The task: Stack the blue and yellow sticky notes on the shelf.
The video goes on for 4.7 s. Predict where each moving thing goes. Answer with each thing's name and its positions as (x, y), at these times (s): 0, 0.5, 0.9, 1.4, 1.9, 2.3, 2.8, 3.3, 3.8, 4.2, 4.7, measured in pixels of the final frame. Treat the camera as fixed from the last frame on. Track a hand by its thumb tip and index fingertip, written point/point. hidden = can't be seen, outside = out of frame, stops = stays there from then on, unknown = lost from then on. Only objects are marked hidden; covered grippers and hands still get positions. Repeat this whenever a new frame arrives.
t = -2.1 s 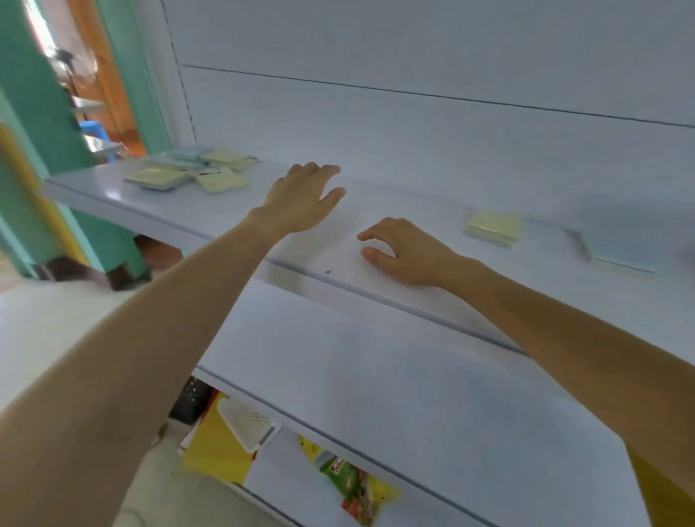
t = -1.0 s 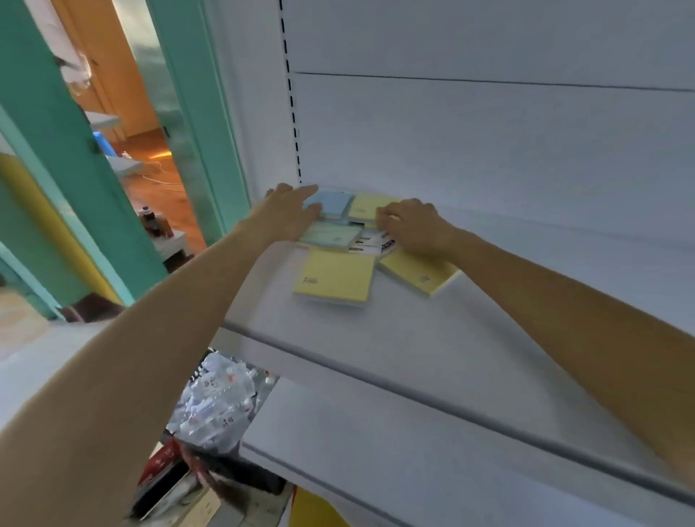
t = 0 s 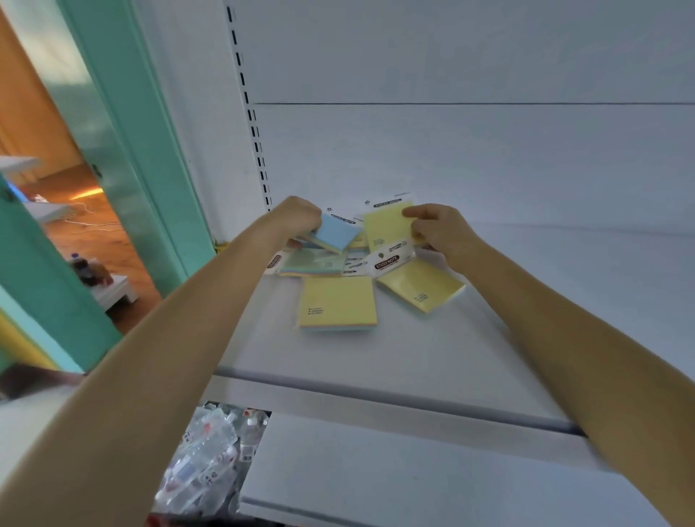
blue sticky note pack: (336, 230) (374, 195) (615, 210) outside outside outside outside outside outside outside outside
yellow sticky note pack: (388, 224) (447, 193) outside outside outside outside outside stops
left hand: (312, 225)/(327, 222) (358, 201)/(358, 173) (595, 220)/(587, 183) outside outside outside outside outside outside outside (664, 250)/(615, 229)
right hand: (415, 229)/(401, 214) (482, 207)/(470, 177) outside outside outside outside outside outside outside outside outside/(691, 320)

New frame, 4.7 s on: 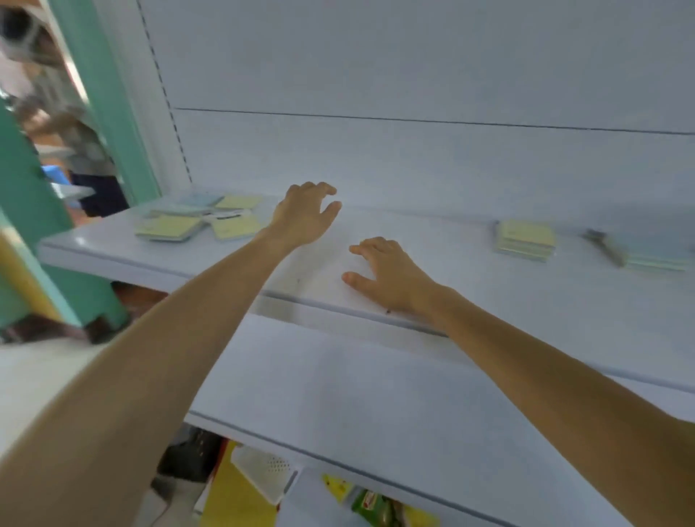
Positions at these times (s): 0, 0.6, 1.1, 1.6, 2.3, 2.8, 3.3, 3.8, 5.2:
blue sticky note pack: (200, 200) (200, 200) (200, 196) (200, 186) (334, 182) (473, 207) (454, 190) (469, 187) (659, 234)
yellow sticky note pack: (235, 225) (235, 225) (247, 231) (258, 222) (401, 247) (615, 279) (536, 212) (529, 228) (516, 225)
left hand: (336, 201)/(331, 191) (165, 201)/(171, 196) (194, 193)/(186, 187) (186, 181)/(203, 167) (319, 189)/(337, 166) (458, 219)/(472, 192) (443, 198)/(443, 177) (458, 196)/(458, 176) (660, 234)/(633, 218)
right hand: (343, 274)/(350, 245) (220, 224)/(246, 207) (207, 220)/(241, 201) (229, 209)/(253, 197) (403, 261)/(403, 227) (647, 314)/(643, 272) (564, 222)/(561, 203) (563, 222)/(562, 212) outside

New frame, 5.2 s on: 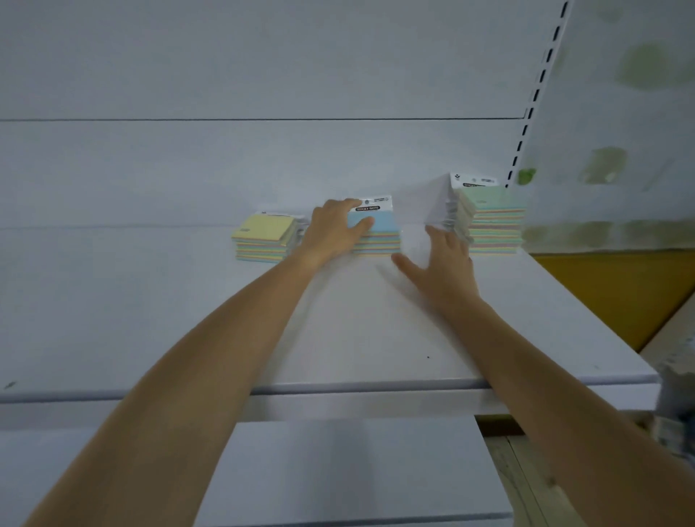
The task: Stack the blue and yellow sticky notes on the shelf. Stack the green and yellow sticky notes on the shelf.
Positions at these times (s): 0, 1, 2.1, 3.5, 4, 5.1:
green sticky note pack: outside outside outside outside outside (182, 198)
yellow sticky note pack: outside outside outside outside (113, 272) (262, 214)
left hand: (369, 219)/(358, 204) outside outside outside outside (158, 187)/(160, 171)
right hand: (395, 254)/(427, 226) outside outside outside (120, 301)/(124, 255) (274, 215)/(281, 198)

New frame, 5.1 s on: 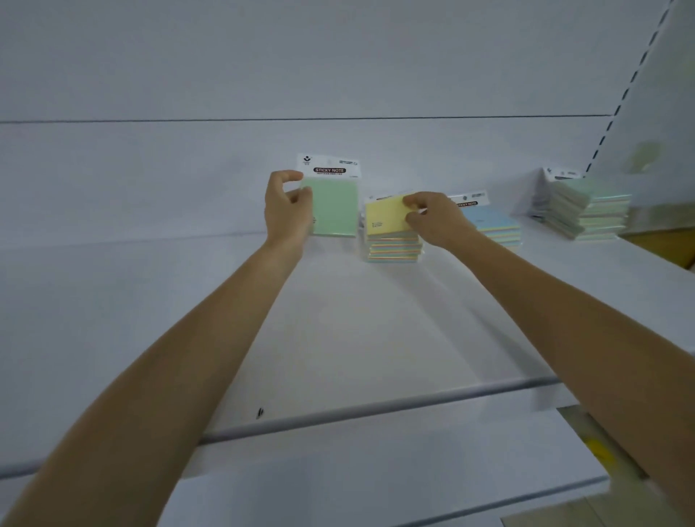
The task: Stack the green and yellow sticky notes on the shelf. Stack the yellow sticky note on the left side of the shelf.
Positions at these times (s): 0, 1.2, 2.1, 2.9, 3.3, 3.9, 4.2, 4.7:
green sticky note pack: (330, 201) (600, 174) (595, 183) stops
yellow sticky note pack: (389, 214) (401, 224) stops
left hand: (302, 190)/(301, 173) (592, 168)/(581, 154) (605, 174)/(583, 156) (114, 291)/(115, 273) outside outside outside outside
right hand: (410, 215)/(405, 197) (568, 266)/(561, 253) (587, 250)/(578, 230) (189, 349)/(180, 326) outside outside outside outside

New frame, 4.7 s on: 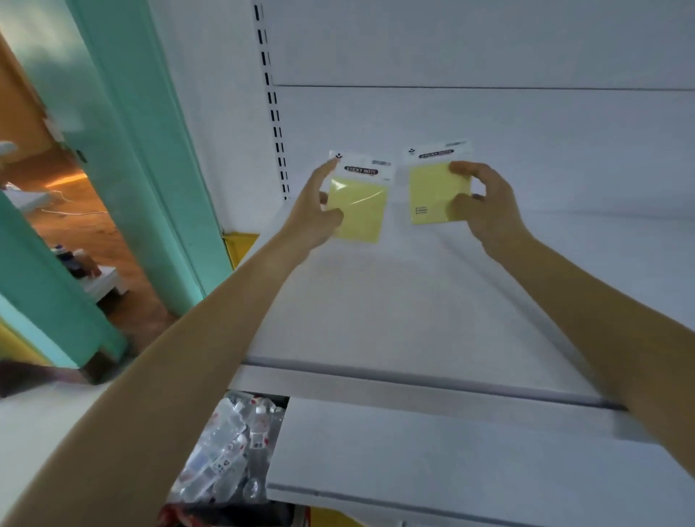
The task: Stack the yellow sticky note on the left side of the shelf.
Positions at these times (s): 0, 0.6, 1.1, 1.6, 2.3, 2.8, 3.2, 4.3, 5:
yellow sticky note pack: (439, 188) outside outside outside outside outside stops
yellow sticky note pack: (357, 203) (681, 227) outside outside outside hidden hidden hidden hidden
left hand: (339, 217)/(337, 160) (661, 245)/(631, 191) outside outside outside outside outside outside outside
right hand: (458, 203)/(448, 166) outside outside outside outside outside outside outside outside

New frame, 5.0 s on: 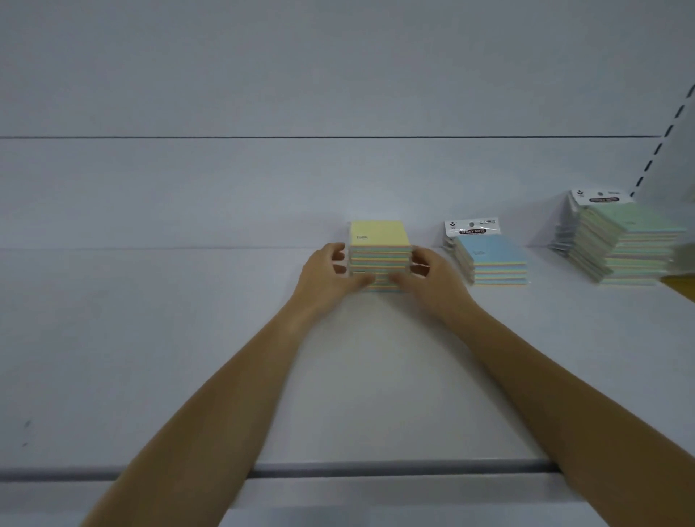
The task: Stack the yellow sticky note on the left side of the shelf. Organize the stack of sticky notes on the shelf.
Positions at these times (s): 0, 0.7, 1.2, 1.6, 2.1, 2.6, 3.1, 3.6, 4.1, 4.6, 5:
left hand: (371, 273)/(348, 244) (362, 271)/(352, 255) (359, 254)/(351, 233) (359, 285)/(349, 262) (358, 233)/(350, 205) (497, 275)/(462, 245) (496, 278)/(472, 249) (482, 267)/(465, 242) (478, 277)/(465, 249) (479, 278)/(465, 247) (480, 273)/(469, 245)
right hand: (389, 273)/(395, 251) (402, 270)/(397, 251) (403, 258)/(402, 234) (397, 283)/(400, 267) (450, 237)/(459, 204) (511, 279)/(509, 250) (514, 276)/(509, 246) (520, 269)/(512, 247) (521, 276)/(509, 250) (520, 275)/(509, 250) (524, 264)/(514, 241)

